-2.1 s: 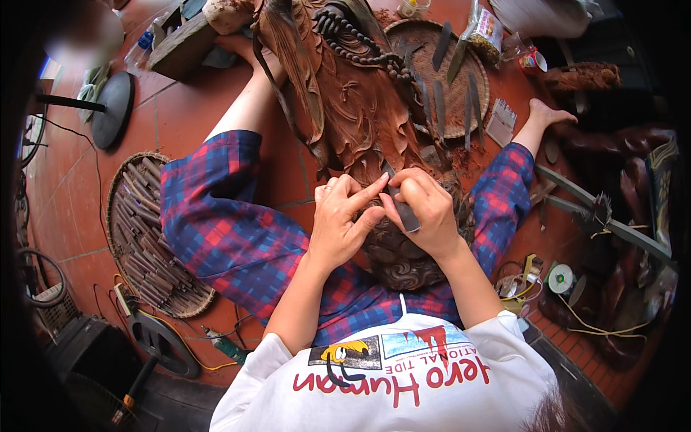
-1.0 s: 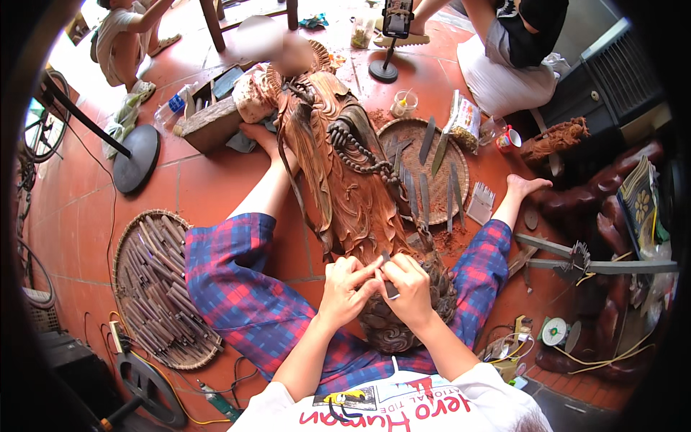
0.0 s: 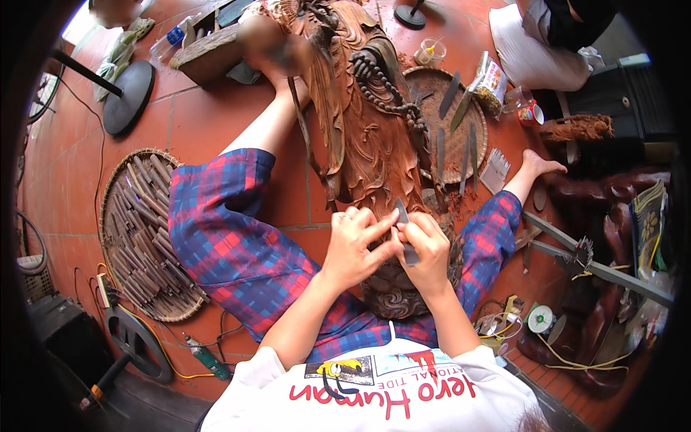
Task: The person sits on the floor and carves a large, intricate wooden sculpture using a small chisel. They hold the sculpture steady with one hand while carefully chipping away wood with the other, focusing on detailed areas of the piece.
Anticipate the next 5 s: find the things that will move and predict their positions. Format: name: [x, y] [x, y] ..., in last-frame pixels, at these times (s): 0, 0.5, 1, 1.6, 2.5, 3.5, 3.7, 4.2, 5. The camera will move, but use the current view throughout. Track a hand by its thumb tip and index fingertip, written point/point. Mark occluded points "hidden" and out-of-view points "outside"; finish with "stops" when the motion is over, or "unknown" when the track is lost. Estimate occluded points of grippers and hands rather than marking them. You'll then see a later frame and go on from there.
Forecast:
flat steel carving blade: [406, 232] [403, 232] [409, 235] [410, 230] [409, 228] [430, 245] [421, 238] [417, 248] hidden
left hand: [402, 249]/[398, 212] [400, 245]/[394, 214] [402, 247]/[397, 211] [402, 249]/[394, 211] [400, 248]/[398, 210] [183, 219]/[154, 209] [174, 247]/[142, 238] [346, 267]/[327, 223] [398, 274]/[392, 269]
right hand: [394, 231]/[405, 236] [390, 232]/[402, 236] [393, 233]/[403, 232] [401, 231]/[410, 231] [397, 231]/[405, 228] [416, 237]/[418, 226] [411, 230]/[411, 217] [408, 251]/[412, 244] [401, 274]/[386, 252]

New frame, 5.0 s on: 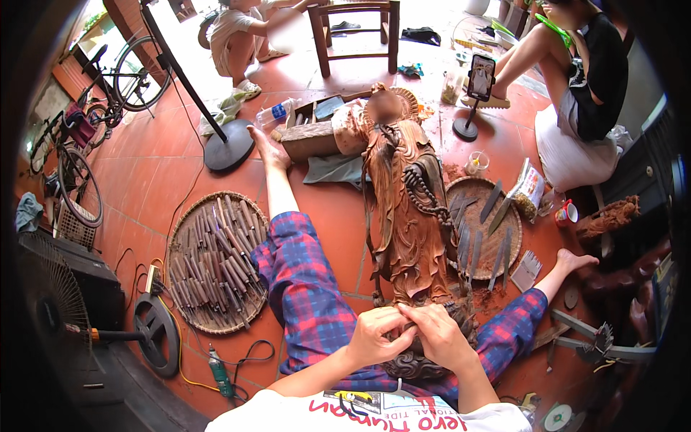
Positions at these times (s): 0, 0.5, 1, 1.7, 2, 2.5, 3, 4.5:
left hand: [410, 332]/[406, 327] [417, 337]/[423, 312] [418, 312]/[416, 296] [428, 295]/[415, 283] [418, 290]/[414, 280] [424, 286]/[415, 279] [422, 287]/[414, 279] [421, 281]/[405, 270]
right hand: [413, 333]/[403, 309] [388, 347]/[392, 339] [371, 344]/[393, 338] [377, 312]/[394, 314] [376, 306]/[395, 309] [377, 309]/[398, 312] [376, 311]/[394, 311] [367, 296]/[383, 298]

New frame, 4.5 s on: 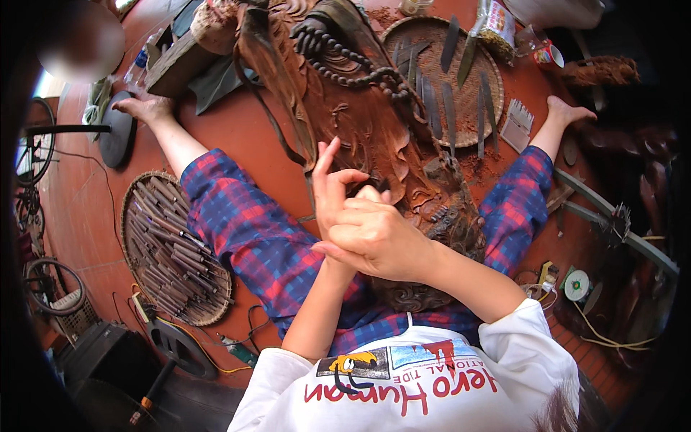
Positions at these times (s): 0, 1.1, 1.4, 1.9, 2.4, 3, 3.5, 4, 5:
left hand: [391, 188]/[362, 180] [400, 187]/[364, 179] [396, 191]/[363, 180] [395, 196]/[377, 185] [391, 187]/[363, 180] [387, 186]/[366, 181] [391, 190]/[364, 180] [396, 189]/[365, 178] [391, 190]/[353, 182]
right hand: [319, 251]/[344, 241] [328, 251]/[361, 246] [338, 273]/[365, 258] [348, 268]/[378, 253] [335, 268]/[366, 253] [341, 261]/[364, 246] [339, 260]/[364, 247] [345, 260]/[374, 251] [332, 257]/[365, 249]

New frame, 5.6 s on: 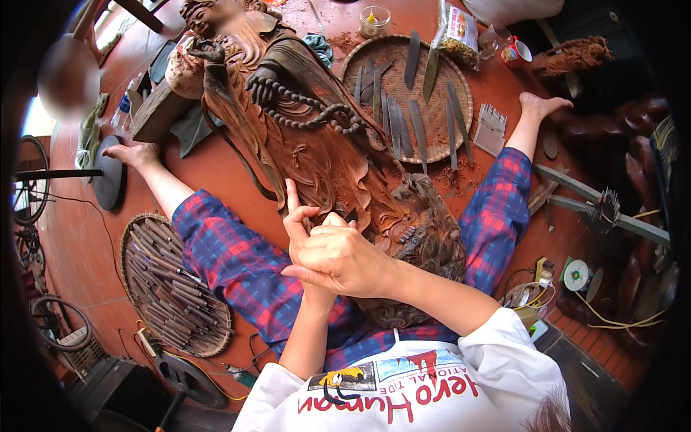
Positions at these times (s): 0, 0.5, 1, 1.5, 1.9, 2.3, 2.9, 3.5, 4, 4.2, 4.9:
flat steel carving blade: [350, 217] [357, 218] [348, 218] [347, 213] [333, 226] [350, 221] [347, 221] [347, 221] [354, 216] [347, 220] [381, 269]
left hand: [353, 223]/[314, 213] [358, 224]/[315, 211] [352, 227]/[312, 214] [348, 222]/[310, 210] [342, 227]/[306, 222] [354, 221]/[319, 218] [352, 226]/[318, 217] [346, 226]/[318, 213] [349, 223]/[322, 210] [352, 224]/[321, 211] [391, 290]/[395, 285]
right hand: [289, 281]/[306, 268] [290, 277]/[306, 264] [287, 277]/[302, 261] [282, 267]/[293, 253] [291, 306]/[310, 287] [306, 298]/[323, 282] [310, 304]/[329, 285] [303, 299]/[324, 282] [309, 293]/[324, 275] [308, 295]/[320, 274] [397, 287]/[379, 275]

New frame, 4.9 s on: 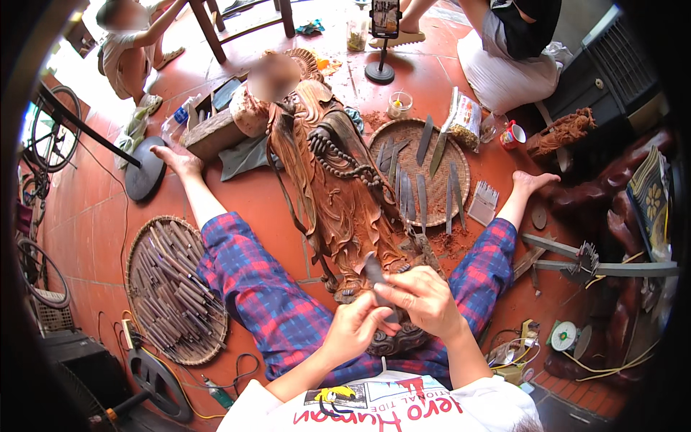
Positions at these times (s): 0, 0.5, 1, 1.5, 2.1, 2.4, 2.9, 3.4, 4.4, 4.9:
flat steel carving blade: [381, 288] [434, 277] [388, 282] [386, 278] [390, 278] [391, 275] stops
left hand: [386, 309]/[390, 307] [395, 304]/[391, 301] [372, 287]/[375, 264] [369, 279]/[375, 254] [375, 280]/[374, 256] [374, 277]/[375, 252] [372, 278]/[374, 252] [376, 278]/[378, 250] [374, 277]/[373, 251] [372, 276]/[373, 248]
right hand: [393, 302]/[381, 286] [422, 276]/[419, 275] [376, 285]/[378, 276] [377, 273]/[376, 267] [379, 271]/[377, 267] [379, 271]/[377, 265] [377, 270]/[376, 264] [380, 269]/[379, 263] [378, 269]/[377, 261] [377, 266]/[374, 260]

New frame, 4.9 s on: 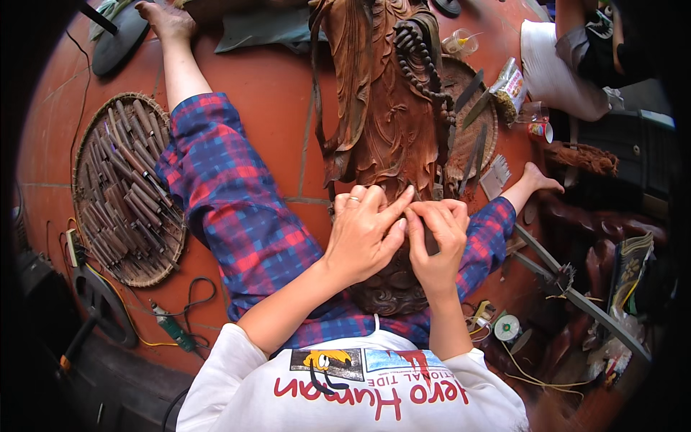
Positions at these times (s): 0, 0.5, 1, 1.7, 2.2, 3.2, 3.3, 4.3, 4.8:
left hand: [399, 225]/[407, 191] [406, 227]/[412, 193] [400, 229]/[407, 196] [403, 234]/[413, 200] [403, 231]/[416, 198] [400, 208]/[410, 195] stops

